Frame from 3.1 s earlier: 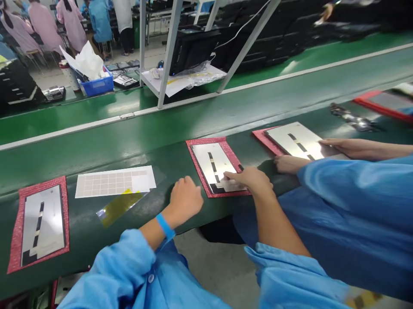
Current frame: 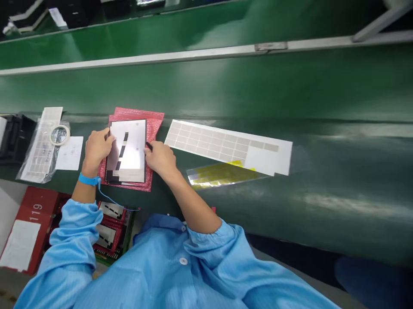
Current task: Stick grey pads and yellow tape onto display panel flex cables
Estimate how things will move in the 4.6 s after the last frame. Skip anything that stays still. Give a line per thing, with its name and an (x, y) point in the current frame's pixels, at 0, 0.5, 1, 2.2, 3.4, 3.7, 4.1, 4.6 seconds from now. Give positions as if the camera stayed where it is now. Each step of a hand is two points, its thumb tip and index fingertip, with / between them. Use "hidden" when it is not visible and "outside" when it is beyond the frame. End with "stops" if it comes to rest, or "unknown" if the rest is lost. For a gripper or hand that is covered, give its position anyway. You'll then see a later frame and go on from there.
clear film with yellow tape strips: (226, 174) (241, 172) (245, 175) (326, 212) (291, 138) (236, 133) (247, 134) (294, 135)
white sheet of grey pads: (223, 147) (223, 147) (223, 147) (223, 147) (223, 147) (223, 147) (230, 140) (228, 141)
blank white backing sheet: (239, 148) (239, 148) (238, 140) (296, 132) stops
black pointed stylus: hidden (249, 182) (285, 144) hidden (404, 148) (303, 120) (318, 122) (381, 132)
left hand: (113, 137)/(113, 139) (214, 180)/(212, 171) (214, 179)/(219, 172) (324, 177)/(317, 179) (219, 104)/(212, 94) (183, 117)/(178, 105) (205, 147)/(207, 133) (206, 158)/(203, 144)
right hand: (146, 150)/(148, 150) (235, 182)/(244, 177) (275, 146)/(277, 141) (308, 205)/(313, 187) (340, 152)/(334, 157) (278, 131)/(277, 133) (292, 134)/(289, 136) (337, 140)/(336, 142)

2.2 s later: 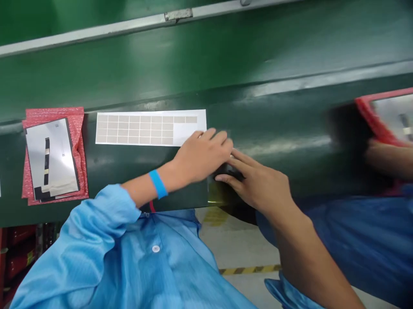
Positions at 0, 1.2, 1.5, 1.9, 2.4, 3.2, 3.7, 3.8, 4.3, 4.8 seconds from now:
clear film with yellow tape strips: (221, 182) (176, 128) (152, 126) (164, 124) (194, 119) (159, 115) (155, 118) (156, 116) (159, 109) (159, 109)
white sheet of grey pads: (147, 129) (147, 129) (147, 129) (146, 136) (145, 137) (152, 155) (154, 151) (152, 152) (139, 155) (138, 149)
blank white backing sheet: (158, 124) (158, 124) (158, 124) (158, 124) (158, 124) (158, 124) (158, 124) (158, 124) (158, 124) (211, 141)
black pointed stylus: hidden (252, 119) (199, 103) (211, 102) (248, 104) (205, 90) (203, 93) (203, 93) (247, 155) hidden
left hand: (215, 153)/(216, 153) (117, 105)/(107, 95) (104, 118)/(95, 107) (132, 145)/(129, 130) (135, 155)/(131, 141) (156, 164)/(148, 143) (158, 161)/(149, 139) (157, 162)/(148, 140) (142, 167)/(139, 148) (138, 161)/(135, 142)
right hand: (218, 174)/(220, 158) (219, 130)/(219, 134) (187, 116)/(187, 118) (198, 116)/(197, 118) (226, 116)/(226, 118) (192, 104)/(192, 105) (190, 105)/(189, 105) (191, 103)/(190, 103) (224, 161)/(221, 154) (223, 154)/(216, 151)

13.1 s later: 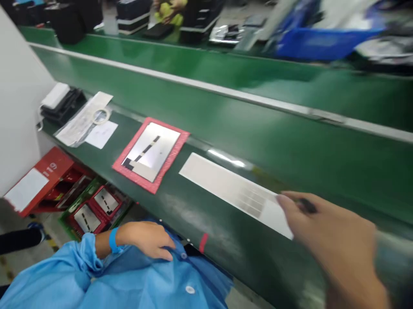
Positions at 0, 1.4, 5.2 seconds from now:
white sheet of grey pads: (237, 194) (264, 190) (264, 190)
black pointed stylus: (305, 204) (339, 195) hidden
left hand: (171, 260)/(170, 254) (288, 206)/(279, 212) outside
right hand: (286, 194)/(285, 195) (354, 177)/(323, 190) unknown

